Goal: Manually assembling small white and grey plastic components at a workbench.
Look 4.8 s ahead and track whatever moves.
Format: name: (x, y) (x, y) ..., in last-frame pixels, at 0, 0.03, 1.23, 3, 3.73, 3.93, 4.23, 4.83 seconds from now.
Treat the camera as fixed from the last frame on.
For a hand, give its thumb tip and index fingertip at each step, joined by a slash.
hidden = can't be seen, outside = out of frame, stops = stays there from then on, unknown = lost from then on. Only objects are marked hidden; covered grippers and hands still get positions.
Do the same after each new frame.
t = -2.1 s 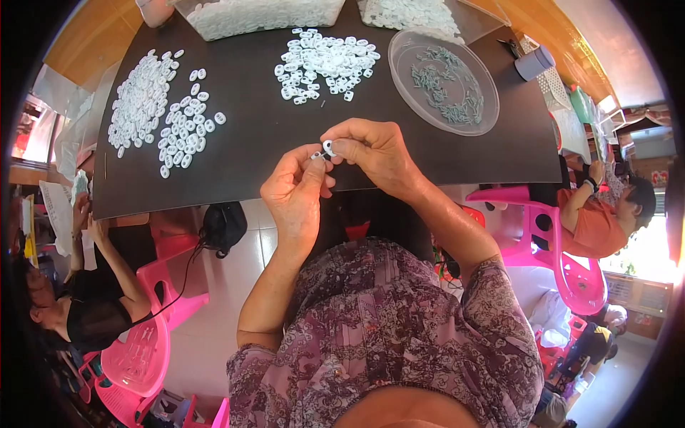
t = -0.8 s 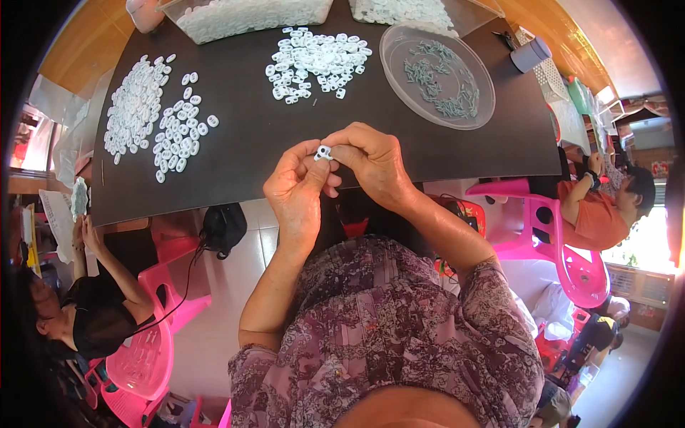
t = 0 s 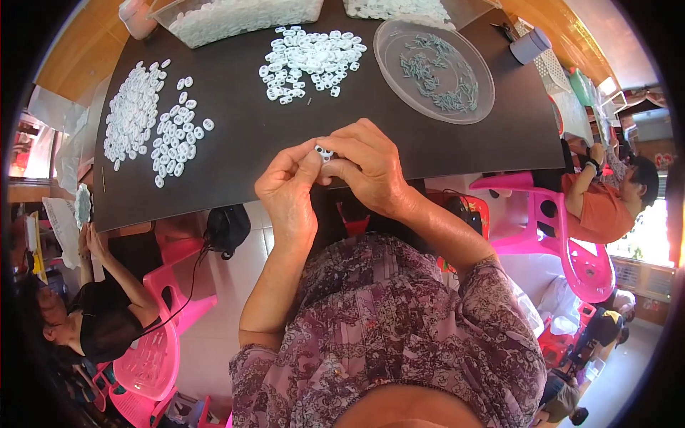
white oval cord-lock shell: (323, 152) (324, 152) (315, 163) hidden hidden hidden hidden hidden
white cord-lock insert: (324, 158) (325, 159) (315, 169) hidden hidden hidden hidden hidden
small grey spring: (308, 102) (308, 102) (308, 102) hidden (310, 123) (306, 130) (299, 141) (305, 152)
white cord-lock insert: (286, 100) (286, 100) (286, 100) hidden (286, 130) (295, 139) (290, 142) (297, 154)
left hand: (312, 153)/(316, 143) (313, 153)/(316, 143) (302, 167)/(307, 154) (283, 110)/(281, 106) (289, 130)/(286, 128) (290, 134)/(288, 130) (293, 138)/(295, 137) (300, 154)/(303, 147)
right hand: (332, 162)/(325, 140) (332, 162)/(326, 141) (319, 170)/(319, 151) (327, 103)/(316, 102) (318, 123)/(319, 117) (315, 131)/(312, 123) (309, 144)/(307, 137) (315, 150)/(312, 141)

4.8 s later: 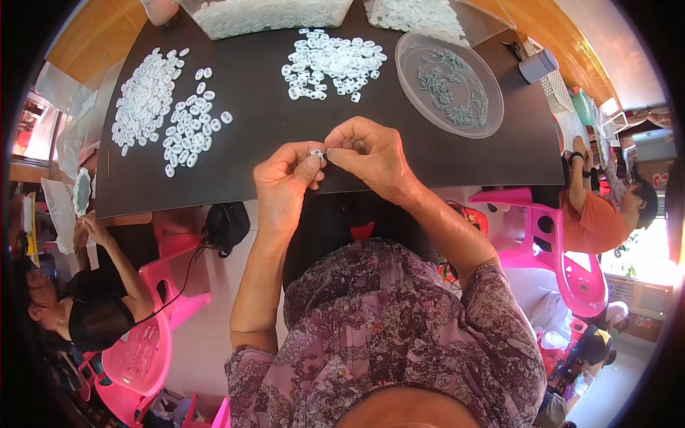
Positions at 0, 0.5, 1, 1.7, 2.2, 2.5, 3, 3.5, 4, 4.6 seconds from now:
small grey spring: (324, 153) hidden hidden (306, 137) (300, 138) (297, 139) (303, 139) (310, 138) (331, 145) (331, 150)
white cord-lock insert: (317, 154) (316, 159) (309, 151) (299, 140) (294, 142) (291, 144) (297, 143) (302, 142) (322, 148) (317, 149)
white oval cord-lock shell: hidden hidden hidden hidden (291, 99) (290, 113) (308, 125) (328, 140) (336, 139) (336, 150)
left hand: (319, 155)/(321, 148) (319, 161)/(324, 156) (315, 156)/(317, 144) (302, 144)/(302, 133) unknown
right hand: (333, 153)/(331, 144) (329, 159)/(328, 150) (329, 152)/(327, 146) (322, 104)/(316, 95) (301, 98)/(294, 96) (301, 104)/(290, 99) (302, 124)/(299, 120) (333, 136)/(329, 129) (341, 139)/(334, 132) (347, 150)/(345, 143)

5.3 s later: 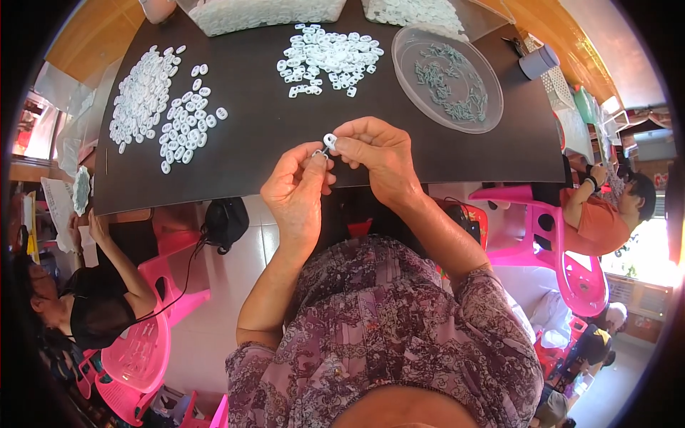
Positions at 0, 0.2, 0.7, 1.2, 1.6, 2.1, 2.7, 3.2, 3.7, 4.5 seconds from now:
white cord-lock insert: (320, 154) (321, 153) (320, 157) (328, 157) (328, 157) (326, 158) (324, 166) (322, 169) (322, 173) hidden
white oval cord-lock shell: (331, 141) (328, 144) (324, 151) (327, 150) (328, 150) (326, 152) (325, 158) (320, 159) (322, 167) (314, 147)
left hand: (320, 157)/(321, 145) (321, 157)/(321, 145) (320, 156)/(321, 140) (318, 154)/(321, 142) (318, 155)/(322, 142) (322, 158)/(321, 141) (316, 163)/(317, 145) (307, 166)/(311, 149) (310, 175)/(314, 159) (300, 155)/(300, 134)
right hand: (341, 142)/(338, 135) (338, 145)/(335, 138) (333, 159)/(329, 149) (335, 162)/(333, 146) (333, 161)/(335, 146) (330, 164)/(335, 144) (330, 165)/(331, 146) (321, 170)/(329, 147) (322, 172)/(327, 156) (320, 150)/(327, 138)

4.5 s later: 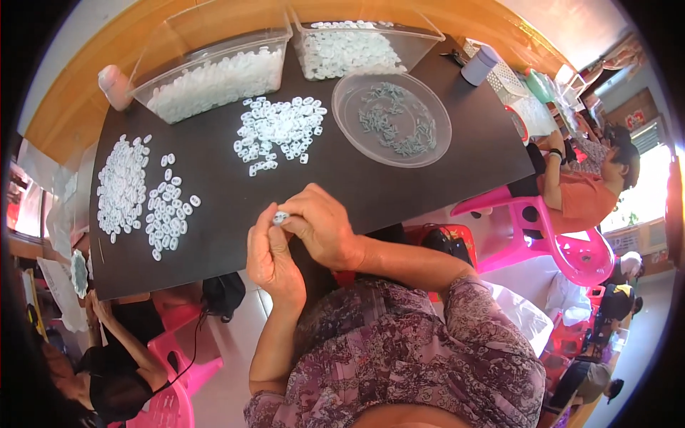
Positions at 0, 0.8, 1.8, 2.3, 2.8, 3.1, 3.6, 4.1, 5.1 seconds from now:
white cord-lock insert: (253, 171) hidden (277, 200) (295, 212) (296, 224) (297, 227) (298, 227) (292, 219) (280, 214)
small grey spring: hidden hidden hidden hidden (306, 222) (305, 224) hidden hidden (289, 210)
left hand: (270, 227)/(267, 208) (249, 174)/(248, 168) (279, 201)/(274, 195) (296, 211)/(298, 206) (299, 222)/(302, 219) (300, 228)/(302, 223) (302, 226)/(302, 224) (294, 218)/(297, 215) (281, 214)/(283, 209)
right hand: (287, 219)/(289, 208) (378, 10)/(376, 6) (374, 126)/(375, 124) (348, 180)/(344, 174) (314, 221)/(312, 213) (312, 224)/(310, 216) (307, 223)/(306, 215) (305, 216)/(303, 214) (300, 139)/(288, 138)

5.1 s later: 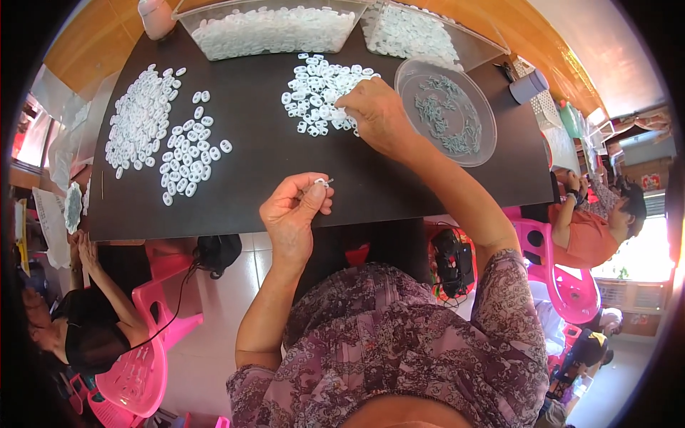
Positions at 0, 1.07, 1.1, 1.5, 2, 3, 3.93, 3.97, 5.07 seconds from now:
white cord-lock insert: (321, 183) (319, 179) (319, 180) (324, 189) (322, 193) (326, 195) (328, 198) stops
white oval cord-lock shell: hidden (335, 162) (335, 163) (339, 177) (330, 183) (327, 189) stops
left hand: (320, 184)/(322, 179) (319, 181)/(321, 174) (319, 182)/(321, 174) (324, 190)/(324, 181) (322, 194)/(324, 186) (325, 194)/(323, 181) (323, 193)/(322, 182) (324, 193)/(322, 182) (331, 197)/(328, 179)
right hand: (349, 110)/(337, 106) (343, 158)/(333, 153) (343, 160)/(333, 156) (346, 173)/(337, 169) (337, 180)/(331, 178) (338, 192)/(329, 184) (337, 202)/(334, 180) (337, 203)/(334, 180) (340, 193)/(337, 186)

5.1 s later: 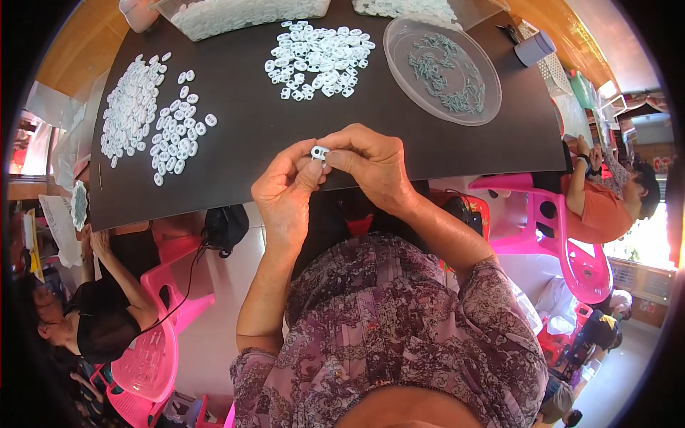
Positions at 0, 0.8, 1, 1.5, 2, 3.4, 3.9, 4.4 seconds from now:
white oval cord-lock shell: (320, 153) (316, 153) (315, 153) (319, 155) (315, 160) (313, 154) (391, 36) hidden
left hand: (318, 161)/(315, 142) (314, 161)/(310, 143) (310, 158)/(308, 143) (311, 160)/(309, 144) (305, 164)/(306, 153) (303, 158)/(311, 154) (272, 110)/(272, 99) (280, 101)/(282, 91)
right hand: (328, 156)/(324, 149) (327, 166)/(321, 152) (325, 168)/(318, 146) (326, 164)/(321, 142) (320, 168)/(317, 147) (319, 153)/(319, 146) (401, 41)/(401, 29) outside

